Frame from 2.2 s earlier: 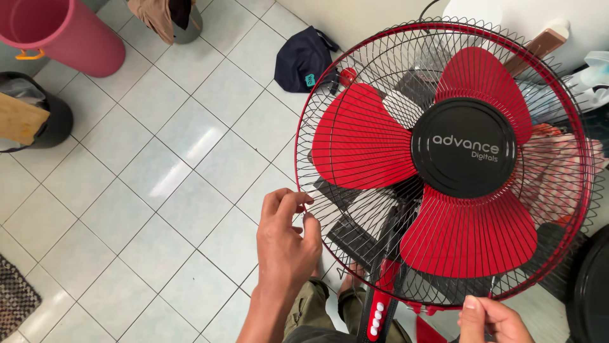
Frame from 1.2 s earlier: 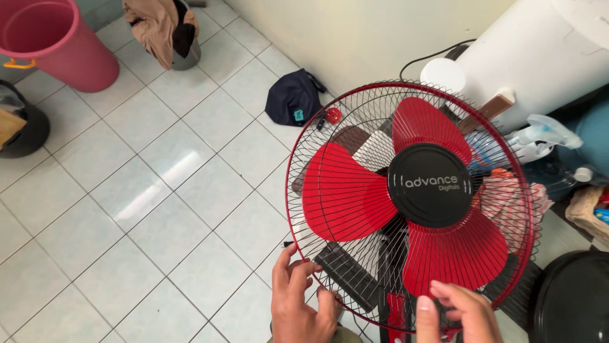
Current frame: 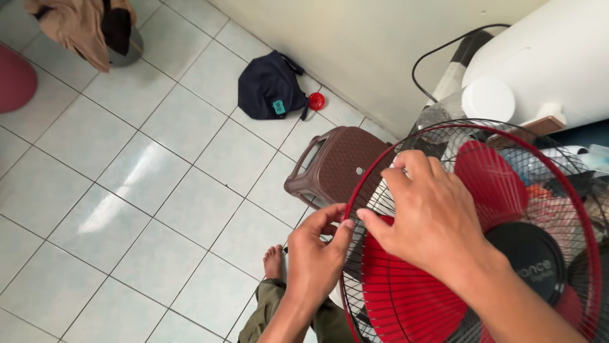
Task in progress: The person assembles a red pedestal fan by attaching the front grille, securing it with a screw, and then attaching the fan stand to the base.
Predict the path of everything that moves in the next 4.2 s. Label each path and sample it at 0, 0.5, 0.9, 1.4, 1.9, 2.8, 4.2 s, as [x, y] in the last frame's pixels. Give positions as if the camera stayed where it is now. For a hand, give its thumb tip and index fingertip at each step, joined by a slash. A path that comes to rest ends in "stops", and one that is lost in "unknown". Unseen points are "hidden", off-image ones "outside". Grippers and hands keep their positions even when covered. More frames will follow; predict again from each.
black wire front fan grille: [514, 262] [503, 254] [517, 251] [531, 249] [537, 266] [495, 273] [457, 276]
red plastic grille rim ring: [471, 257] [457, 245] [464, 241] [461, 240] [480, 251] [428, 252] [418, 249]
left hand: [351, 223]/[343, 207] [347, 221]/[346, 209] [356, 179]/[357, 174] [385, 148]/[382, 144] [386, 142]/[378, 146] [392, 104]/[387, 104] [416, 100]/[418, 96]
right hand: [368, 216]/[390, 182] [376, 199]/[385, 182] [379, 210]/[393, 191] [385, 225]/[399, 209] [382, 247]/[389, 215] [563, 190]/[556, 197] [555, 214]/[565, 221]

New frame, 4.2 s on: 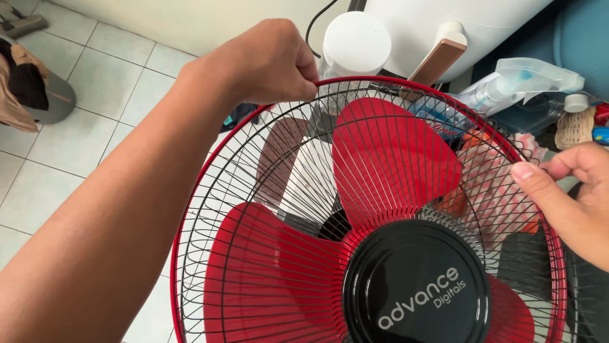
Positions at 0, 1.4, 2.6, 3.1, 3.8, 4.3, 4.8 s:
black wire front fan grille: [416, 286] [383, 293] hidden hidden [390, 264] [397, 255] [400, 242]
red plastic grille rim ring: [367, 262] [320, 235] [336, 222] [327, 223] [363, 246] [368, 253] [370, 247]
left hand: [304, 93]/[308, 87] [242, 253]/[186, 202] unknown
right hand: [524, 173]/[541, 176] [561, 244]/[534, 229] [564, 307]/[551, 285] [566, 310]/[557, 294] [577, 325]/[575, 312] [540, 341]/[557, 313] outside

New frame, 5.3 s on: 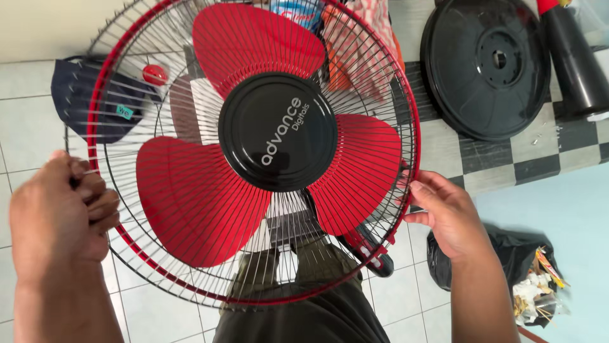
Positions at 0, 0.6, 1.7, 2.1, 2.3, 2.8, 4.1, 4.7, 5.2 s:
black wire front fan grille: [278, 131] [270, 128] [280, 116] [266, 112] [263, 117] [239, 121] [256, 124] [280, 122] [281, 88]
red plastic grille rim ring: [254, 138] [252, 142] [261, 133] [257, 132] [258, 136] [252, 137] [270, 122] [271, 121] [263, 122]
left hand: [63, 155]/[77, 174] [29, 136]/[42, 126] [179, 263]/[192, 259] [181, 266]/[200, 258] [187, 269]/[200, 259] [196, 265]/[202, 262] [270, 269]/[260, 264] [348, 264]/[350, 262] [357, 258]/[367, 267]
right hand: [417, 184]/[406, 176] [333, 225]/[338, 198] [258, 275]/[267, 262] [241, 298]/[217, 273] [239, 305]/[213, 278] [246, 294]/[220, 263] [256, 255]/[236, 252] [260, 253]/[251, 250] [332, 187]/[293, 198]

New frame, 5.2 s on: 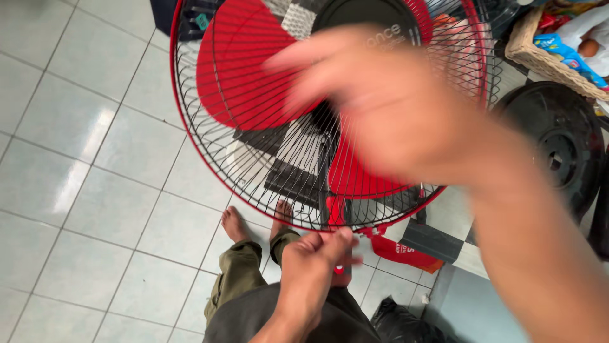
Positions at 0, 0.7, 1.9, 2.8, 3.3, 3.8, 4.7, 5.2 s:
black wire front fan grille: [362, 43] [353, 52] [318, 72] [343, 47] [335, 49] [310, 104] [316, 88] [313, 91]
red plastic grille rim ring: [329, 67] [301, 95] [302, 93] [297, 103] [297, 103] [294, 114] [304, 80] [302, 91]
left hand: [346, 233]/[349, 248] [421, 157]/[400, 84] [487, 84]/[478, 61] [429, 57]/outside [430, 8]/outside outside outside outside
right hand: [373, 121]/[336, 107] [453, 180]/[444, 166] [476, 123]/[460, 114] [486, 95]/[466, 102] [470, 21]/[456, 18] [464, 51]/[447, 50] [478, 39]/[464, 47] [467, 59]/[453, 59]

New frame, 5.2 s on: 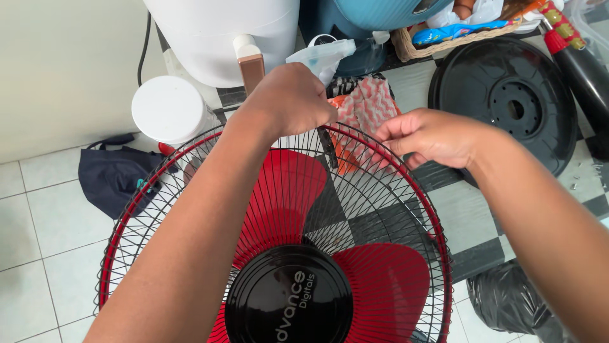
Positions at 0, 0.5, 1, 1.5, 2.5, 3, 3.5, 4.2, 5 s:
black wire front fan grille: [288, 297] [284, 300] [283, 295] [279, 292] [277, 292] [285, 289] [282, 291] [277, 290] [281, 285]
red plastic grille rim ring: [276, 281] [275, 283] [276, 280] [275, 276] [276, 271] stops
left hand: [327, 118]/[314, 115] [333, 122]/[328, 117] [322, 120]/[318, 114] [327, 113]/[323, 116] [344, 162]/[312, 118] [360, 167]/[325, 134] [342, 172]/[329, 142] [332, 155]/[332, 122] [343, 147]/[340, 117]
right hand: [386, 149]/[374, 151] [373, 151]/[366, 154] [372, 141]/[362, 148] [374, 137]/[364, 142] [389, 152]/[384, 157] [394, 151]/[385, 157] [396, 151]/[386, 156] [400, 152]/[393, 153] [414, 158]/[398, 154]

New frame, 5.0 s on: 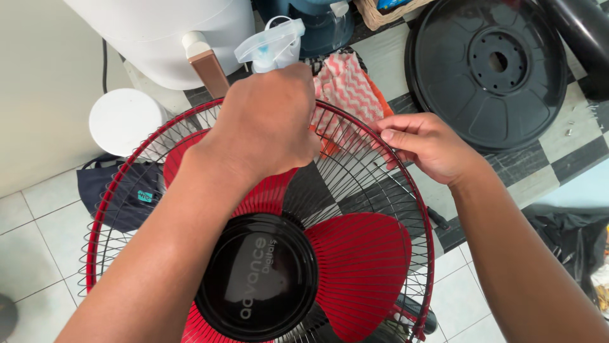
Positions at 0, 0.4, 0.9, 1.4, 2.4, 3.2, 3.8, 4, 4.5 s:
black wire front fan grille: [256, 276] [252, 274] [254, 275] [255, 275] [272, 267] [277, 266] [268, 264] [272, 265] [283, 260]
red plastic grille rim ring: [261, 259] [259, 257] [266, 257] [262, 257] [283, 257] [297, 251] [258, 259] [257, 260] [262, 259]
left hand: [303, 132]/[294, 102] [298, 132]/[291, 106] [306, 135]/[300, 110] [308, 137]/[302, 110] [313, 155]/[315, 140] [338, 144]/[339, 127] [85, 212]/[95, 209] [89, 213]/[98, 214] [103, 216]/[113, 211]
right hand: [385, 133]/[371, 131] [378, 139]/[364, 130] [372, 140]/[364, 134] [377, 138]/[367, 137] [315, 99]/[315, 104] [321, 100]/[315, 101] [301, 107]/[302, 94] [294, 121]/[312, 109] [288, 118]/[323, 108]

